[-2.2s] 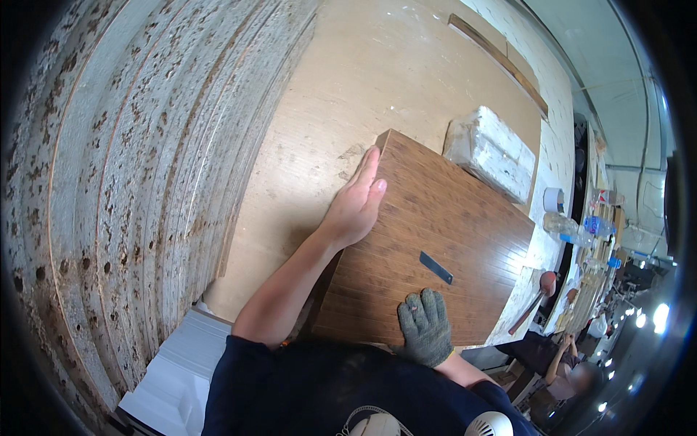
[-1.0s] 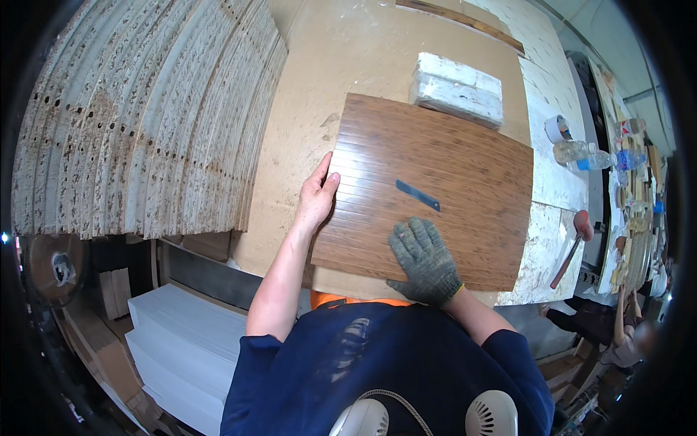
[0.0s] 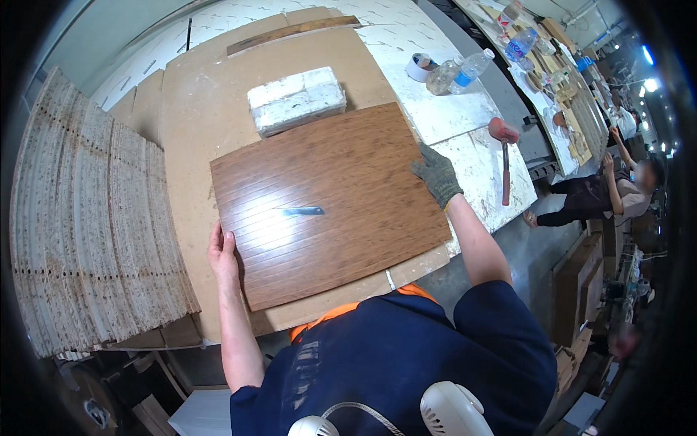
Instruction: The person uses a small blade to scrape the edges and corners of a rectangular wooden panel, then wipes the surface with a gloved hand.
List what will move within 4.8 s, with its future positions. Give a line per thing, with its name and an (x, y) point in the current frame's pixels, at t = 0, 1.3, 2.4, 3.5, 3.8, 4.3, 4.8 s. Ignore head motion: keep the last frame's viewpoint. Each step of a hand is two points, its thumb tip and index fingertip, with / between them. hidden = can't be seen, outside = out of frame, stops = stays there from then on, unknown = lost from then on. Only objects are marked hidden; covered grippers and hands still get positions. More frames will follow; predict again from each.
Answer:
left hand: (229, 232)/(222, 219) (234, 231)/(225, 218) (241, 235)/(216, 222) (244, 249)/(229, 231) (244, 249)/(229, 231) (243, 248)/(227, 233) (243, 254)/(231, 242)
right hand: (411, 166)/(420, 148) (419, 166)/(423, 149) (420, 168)/(423, 148) (425, 186)/(424, 160) (427, 185)/(427, 161) (425, 185)/(426, 162) (429, 191)/(428, 169)

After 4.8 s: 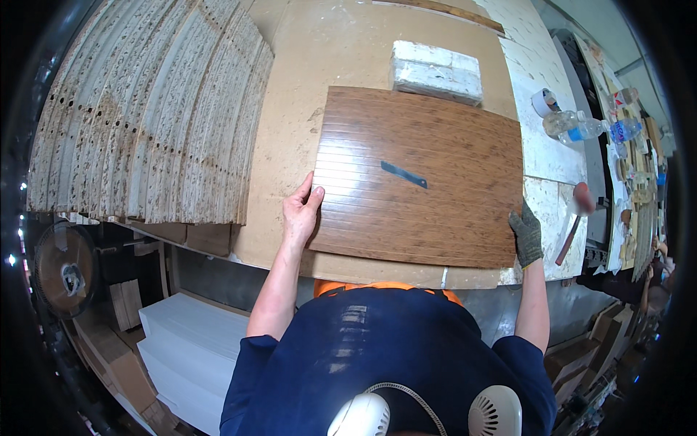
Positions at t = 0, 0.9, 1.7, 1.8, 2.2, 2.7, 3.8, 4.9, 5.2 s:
brown wood-grain slatted panel: (418, 177) (419, 175) (420, 176) (418, 175) (418, 177) (417, 176) (379, 179) stops
small metal blade: (404, 174) (404, 174) (404, 174) (404, 174) (404, 174) (404, 174) (403, 154) (336, 82) (332, 84)
left hand: (322, 188)/(313, 172) (325, 219)/(310, 194) (324, 214)/(312, 191) (319, 215)/(304, 192) (318, 255)/(302, 229) (319, 252)/(307, 232) (322, 238)/(320, 231) (357, 276)/(340, 251) (358, 276)/(339, 251)
right hand: (511, 215)/(517, 195) (510, 230)/(520, 210) (509, 230)/(518, 210) (510, 229)/(520, 209) (509, 255)/(517, 235) (504, 259)/(516, 237) (424, 160)/(425, 150) (354, 82)/(354, 76) (351, 88)/(351, 80)

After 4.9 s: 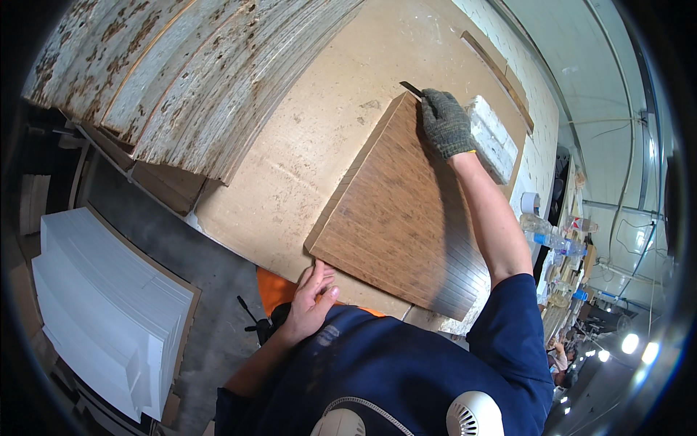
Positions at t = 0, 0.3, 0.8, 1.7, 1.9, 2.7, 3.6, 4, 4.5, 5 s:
small metal blade: (415, 92) (409, 90) (409, 89) (401, 88) (399, 88) (405, 87) (407, 90) (398, 97) (370, 135) (342, 172)
left hand: (334, 290)/(320, 256) (335, 291)/(319, 255) (335, 291)/(320, 257) (333, 294)/(318, 260) (333, 294)/(318, 261) (332, 296)/(318, 263) (336, 299)/(322, 270) (335, 298)/(322, 267) (339, 297)/(325, 264) (342, 292)/(325, 257)
right hand: (426, 102)/(425, 95) (419, 105)/(419, 96) (420, 105)/(417, 93) (391, 153)/(377, 146) (409, 111)/(404, 96) (418, 105)/(413, 91) (419, 108)/(416, 97) (406, 121)/(400, 103) (355, 233)/(345, 215) (349, 240)/(341, 216)

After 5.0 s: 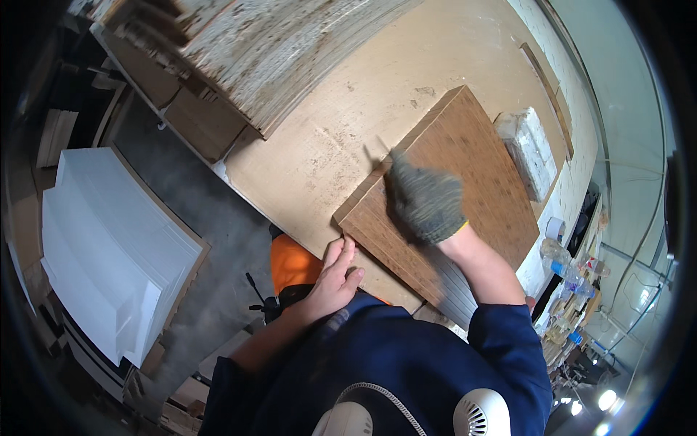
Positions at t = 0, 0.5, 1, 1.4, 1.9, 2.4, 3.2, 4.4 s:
brown wood-grain slatted panel: (452, 198) (452, 198) (452, 198) (452, 198) (452, 198) (452, 198) (452, 198) (433, 199)
small metal blade: (384, 152) hidden hidden hidden (477, 209) stops
left hand: (359, 274)/(349, 234) (362, 268)/(353, 230) (362, 268)/(351, 230) (362, 270)/(347, 229) (367, 274)/(348, 231) (366, 278)/(352, 240) (361, 273)/(356, 234) (402, 80)/(395, 76)
right hand: (378, 222)/(375, 196) (373, 233)/(370, 219) (354, 231)/(361, 202) (398, 225)/(397, 210) (442, 111)/(445, 87) (361, 206)/(355, 176) (351, 236)/(345, 211) (422, 277)/(440, 256)

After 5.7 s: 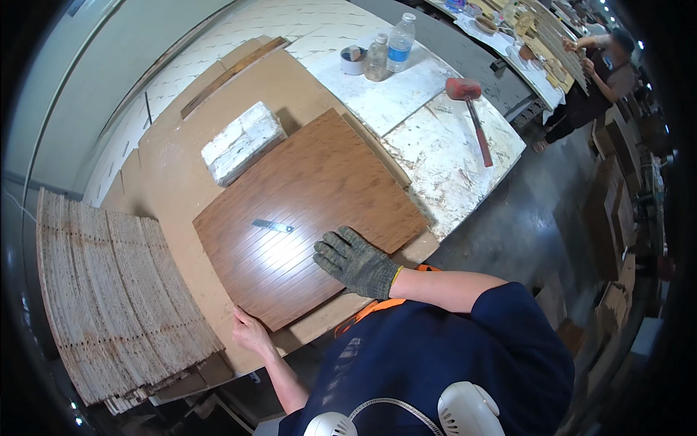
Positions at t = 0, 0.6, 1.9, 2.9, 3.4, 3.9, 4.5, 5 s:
small metal blade: (273, 226) (273, 226) (273, 226) (273, 226) (273, 227) (270, 217) (318, 279) (301, 244)
left hand: (234, 308)/(238, 312) (253, 335)/(256, 330) (236, 303)/(239, 307) (195, 221)/(196, 230) (263, 229)/(259, 217) (264, 227)/(257, 227) (308, 283)/(301, 281) (279, 333)/(269, 335)
right hand: (337, 275)/(317, 258) (346, 286)/(319, 254) (349, 286)/(321, 251) (352, 288)/(323, 256) (349, 287)/(320, 254) (350, 286)/(320, 254) (342, 276)/(332, 267) (313, 246)/(304, 238)

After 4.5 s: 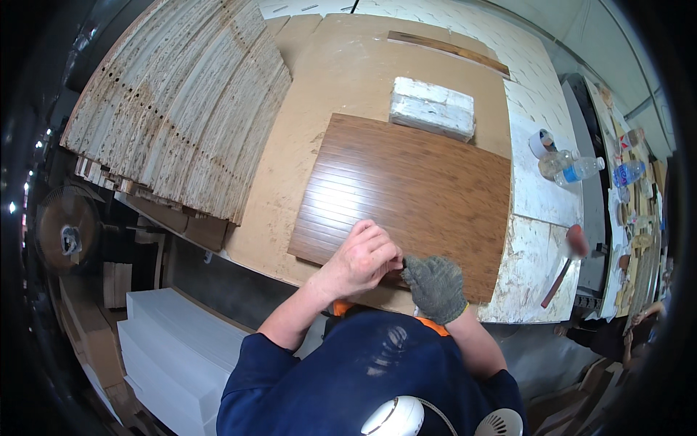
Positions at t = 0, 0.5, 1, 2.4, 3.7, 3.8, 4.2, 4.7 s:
small metal blade: (402, 263) (409, 223) (339, 113) hidden (323, 112) (324, 113) hidden hidden
left hand: (390, 257)/(392, 251) (320, 268)/(309, 262) (343, 278)/(324, 264) (349, 281)/(328, 269) (350, 279)/(327, 267) (350, 280)/(329, 268) (349, 281)/(328, 268) (356, 276)/(334, 264)
right hand: (409, 276)/(409, 262) (416, 235)/(413, 222) (355, 118)/(357, 110) (332, 203)/(316, 192) (344, 118)/(340, 106) (345, 118)/(342, 106) (333, 245)/(312, 237) (329, 266)/(320, 258)

